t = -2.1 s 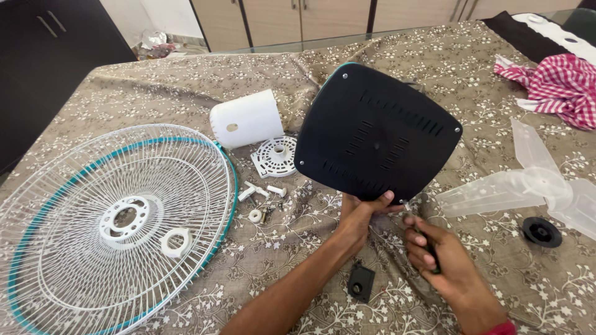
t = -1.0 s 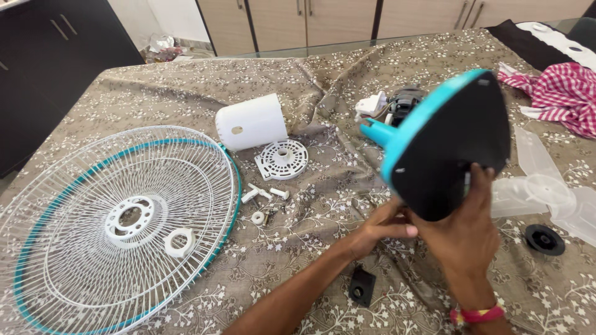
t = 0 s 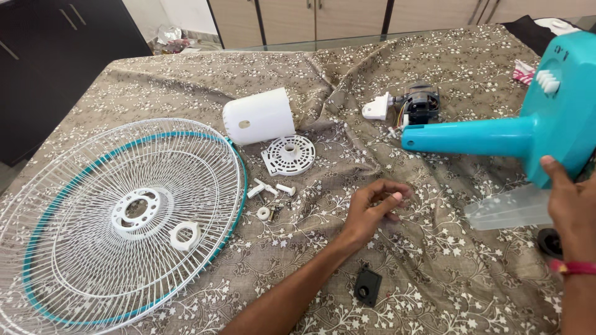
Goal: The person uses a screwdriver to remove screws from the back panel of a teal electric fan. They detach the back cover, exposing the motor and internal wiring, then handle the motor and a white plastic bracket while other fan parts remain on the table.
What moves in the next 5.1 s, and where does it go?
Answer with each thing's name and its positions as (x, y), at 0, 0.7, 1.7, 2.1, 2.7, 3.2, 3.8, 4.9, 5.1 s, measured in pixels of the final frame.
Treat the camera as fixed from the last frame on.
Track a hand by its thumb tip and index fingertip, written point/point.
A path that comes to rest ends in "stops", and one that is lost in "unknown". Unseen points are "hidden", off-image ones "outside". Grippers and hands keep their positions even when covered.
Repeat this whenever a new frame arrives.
green-handled screwdriver: hidden (467, 162) (357, 218) (357, 218) (370, 224) (377, 220) (374, 225) stops
grey and black fan motor: (419, 104) (419, 104) (419, 104) (419, 104) (419, 104) (418, 100) (417, 97) (406, 107) (399, 117)
white plastic bracket: (376, 108) (376, 108) (376, 108) (376, 108) (376, 108) (376, 108) (376, 108) (362, 116) (353, 125)
left hand: (398, 195)/(406, 188) (392, 193)/(401, 189) (322, 215)/(323, 212) (320, 216)/(319, 213) (355, 240)/(354, 218) (371, 253)/(369, 223) stops
right hand: (548, 165)/(580, 153) (455, 163)/(456, 157) (416, 187)/(416, 175) (454, 181)/(453, 155) (420, 167)/(420, 162) (404, 119)/(440, 109) (404, 118)/(442, 101) (407, 119)/(428, 108) (400, 129)/(419, 117)

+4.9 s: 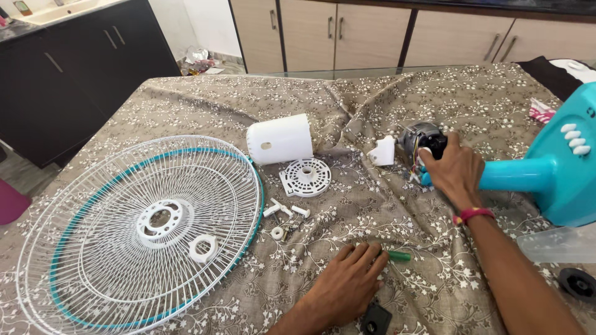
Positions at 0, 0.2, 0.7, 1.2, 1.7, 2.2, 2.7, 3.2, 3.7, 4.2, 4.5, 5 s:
teal fan stand with black bottom: (551, 167) (548, 167) (547, 164) (542, 167) (541, 170) (547, 175) (543, 171) (538, 173) stops
grey and black fan motor: (424, 141) (416, 151) (396, 180) (394, 196) (389, 191) stops
white plastic bracket: (382, 152) (373, 163) (347, 200) (352, 215) (352, 219) (344, 215) (355, 226) (358, 226) (357, 228) (357, 227) (370, 227) (383, 233)
left hand: (381, 287)/(381, 254) (381, 286)/(381, 253) (378, 277)/(378, 245) (358, 248)/(344, 220) (348, 232)/(339, 208) (331, 221)/(325, 206) (346, 237)/(336, 215) (352, 237)/(336, 213) (363, 250)/(336, 200) (352, 250)/(340, 205) (370, 253)/(361, 199) (377, 258)/(371, 206)
right hand: (424, 152)/(445, 143) (417, 162)/(436, 151) (402, 201)/(418, 175) (401, 216)/(413, 186) (396, 212)/(405, 177) (435, 234)/(425, 195) (461, 201)/(459, 181) (446, 235)/(438, 205) (423, 221)/(416, 216) (404, 231)/(392, 224) (401, 233)/(392, 223) (402, 236)/(399, 221)

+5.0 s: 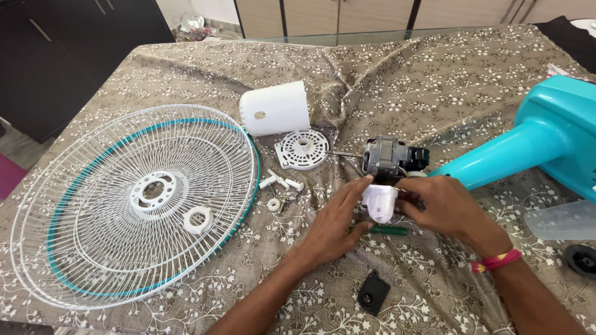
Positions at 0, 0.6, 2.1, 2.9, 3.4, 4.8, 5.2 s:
left hand: (372, 227)/(368, 175) (362, 220)/(356, 182) (370, 226)/(368, 183) (370, 227)/(367, 185) stops
right hand: (399, 205)/(397, 191) (409, 211)/(402, 197) (409, 202)/(413, 190) (421, 200)/(420, 185) (430, 179)/(424, 171) (425, 182)/(432, 172) (423, 180)/(433, 174)

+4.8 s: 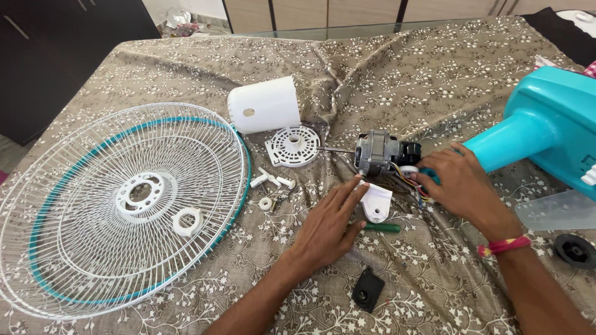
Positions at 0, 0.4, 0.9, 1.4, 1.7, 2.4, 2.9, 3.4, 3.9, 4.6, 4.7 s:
grey and black fan motor: (384, 154) (384, 154) (384, 154) (384, 154) (384, 154) (383, 154) (390, 165) (387, 164) stops
white plastic bracket: (376, 202) (375, 201) (375, 203) (375, 203) (376, 204) (371, 195) (369, 200) (364, 198) (360, 200) (354, 203) (354, 203)
left hand: (364, 222)/(363, 182) (365, 222)/(362, 182) (364, 220)/(361, 183) (371, 222)/(360, 176) (382, 231)/(362, 177) (374, 218)/(361, 174) (371, 224)/(363, 182) (375, 202)/(364, 186) (368, 202)/(363, 184) (324, 195)/(323, 176) (301, 202)/(296, 186)
right hand: (416, 176)/(422, 166) (414, 174)/(423, 168) (415, 196)/(410, 184) (409, 201)/(410, 185) (415, 191)/(425, 176) (423, 166)/(422, 156) (429, 155)/(420, 147) (439, 158)/(422, 137) (415, 196)/(410, 186) (392, 210)/(392, 196) (391, 210)/(396, 201)

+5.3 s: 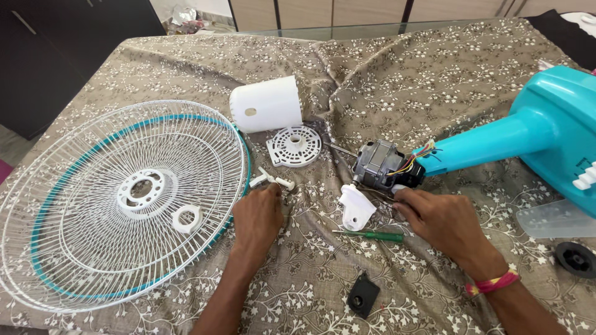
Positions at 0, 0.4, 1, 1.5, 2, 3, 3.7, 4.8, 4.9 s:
short white plastic pin: (285, 183) (285, 183) (285, 183) (288, 170) stops
left hand: (274, 197)/(276, 197) (274, 189)/(275, 188) (327, 226)/(333, 218) (283, 186)/(293, 180) (318, 204)/(316, 199) (376, 230)/(380, 219) (375, 207)/(373, 201) (352, 205)/(353, 199) (313, 196)/(316, 196)
right hand: (397, 208)/(401, 198) (400, 206)/(402, 195) (384, 231)/(382, 220) (382, 229)/(383, 221) (383, 223)/(382, 214) (400, 231)/(396, 221) (411, 219)/(409, 209) (393, 235)/(387, 228) (380, 244)/(377, 238)

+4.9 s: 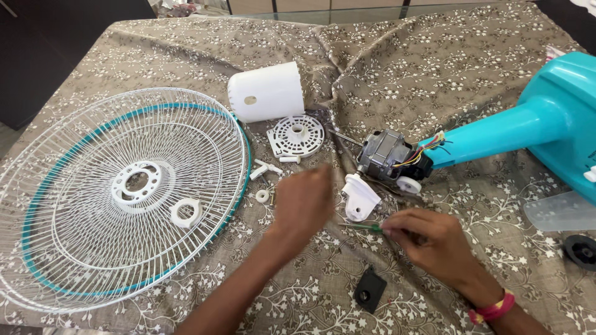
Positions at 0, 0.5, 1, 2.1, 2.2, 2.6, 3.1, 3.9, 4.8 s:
left hand: (318, 185)/(321, 185) (290, 196)/(279, 198) (288, 191)/(290, 191) (378, 196)/(381, 190) (382, 194)/(385, 186) (387, 202)/(390, 192) (390, 197)/(393, 187) stops
right hand: (387, 234)/(383, 228) (359, 238)/(354, 233) (303, 204)/(310, 197) (419, 188)/(419, 181) (419, 192)/(420, 184) (419, 203)/(416, 194) (421, 200)/(418, 191) (432, 194)/(433, 186) (420, 201)/(423, 193)

